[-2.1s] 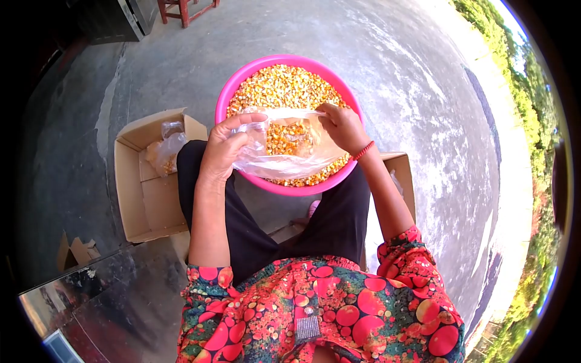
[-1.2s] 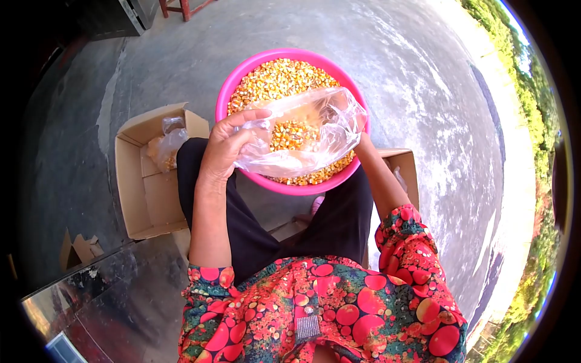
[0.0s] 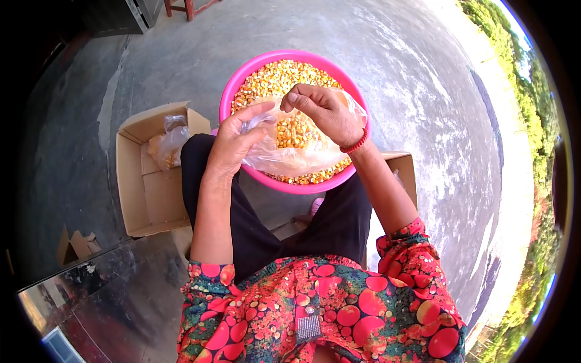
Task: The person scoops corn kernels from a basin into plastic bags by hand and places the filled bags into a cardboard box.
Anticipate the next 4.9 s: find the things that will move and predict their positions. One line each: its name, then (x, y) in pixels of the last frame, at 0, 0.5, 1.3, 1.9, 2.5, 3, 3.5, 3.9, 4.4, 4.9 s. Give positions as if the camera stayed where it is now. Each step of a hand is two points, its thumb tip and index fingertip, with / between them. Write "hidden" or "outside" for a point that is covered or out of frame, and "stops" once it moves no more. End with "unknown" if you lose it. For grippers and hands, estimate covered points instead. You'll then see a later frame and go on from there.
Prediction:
clear plastic bag of corn kernels: (296, 141) (303, 134) (304, 132) (294, 140) (303, 134) (303, 133) (302, 133) (300, 135) (295, 137) (306, 132)
right hand: (293, 96)/(291, 111) (338, 77)/(333, 84) (342, 83)/(334, 84) (295, 93)/(291, 105) (337, 83)/(332, 78) (332, 102)/(326, 100) (351, 67)/(345, 71) (329, 57)/(319, 69) (296, 100)/(291, 112) (348, 84)/(344, 83)

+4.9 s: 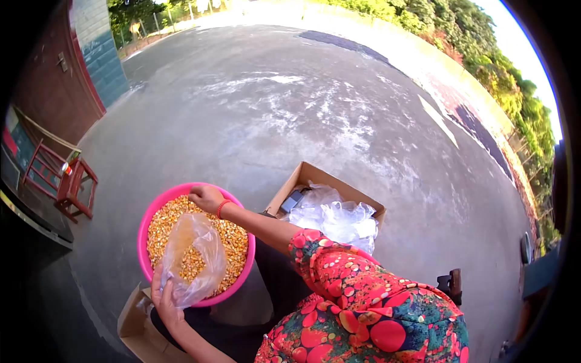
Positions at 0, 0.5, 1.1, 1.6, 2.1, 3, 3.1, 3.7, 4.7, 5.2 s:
clear plastic bag of corn kernels: (192, 260) (191, 261) (191, 265) (193, 269) (204, 277) (201, 312) (224, 300) (212, 295) (221, 271) (196, 317)
left hand: (173, 282)/(161, 264) (167, 285)/(154, 271) (166, 280)/(169, 280) (173, 281)/(173, 275) (183, 296)/(181, 291) (183, 321)/(161, 310) (193, 330)/(166, 317) (204, 296)/(180, 287) (232, 292)/(182, 277) (247, 306)/(215, 286)
right hand: (190, 197)/(190, 197) (205, 231)/(202, 226) (146, 214)/(156, 228) (198, 240)/(181, 232) (206, 230)/(202, 236) (201, 308)/(177, 274) (217, 348)/(177, 317) outside (200, 286)/(193, 277) (202, 315)/(190, 312)

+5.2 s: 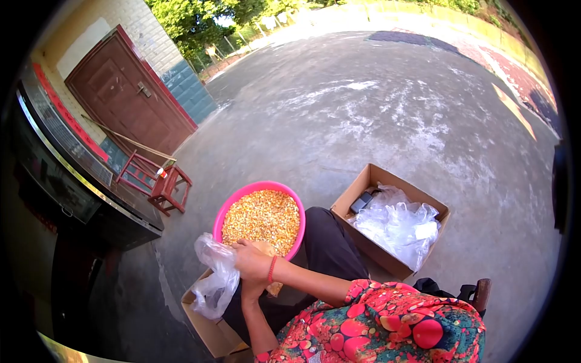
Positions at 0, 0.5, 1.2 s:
clear plastic bag of corn kernels: (231, 270) (225, 296) (216, 284)
left hand: (276, 275)/(257, 255) (237, 264)/(239, 255) (227, 268)/(234, 272)
right hand: (235, 268)/(227, 263) (231, 291)/(222, 285) (251, 252)/(239, 271)

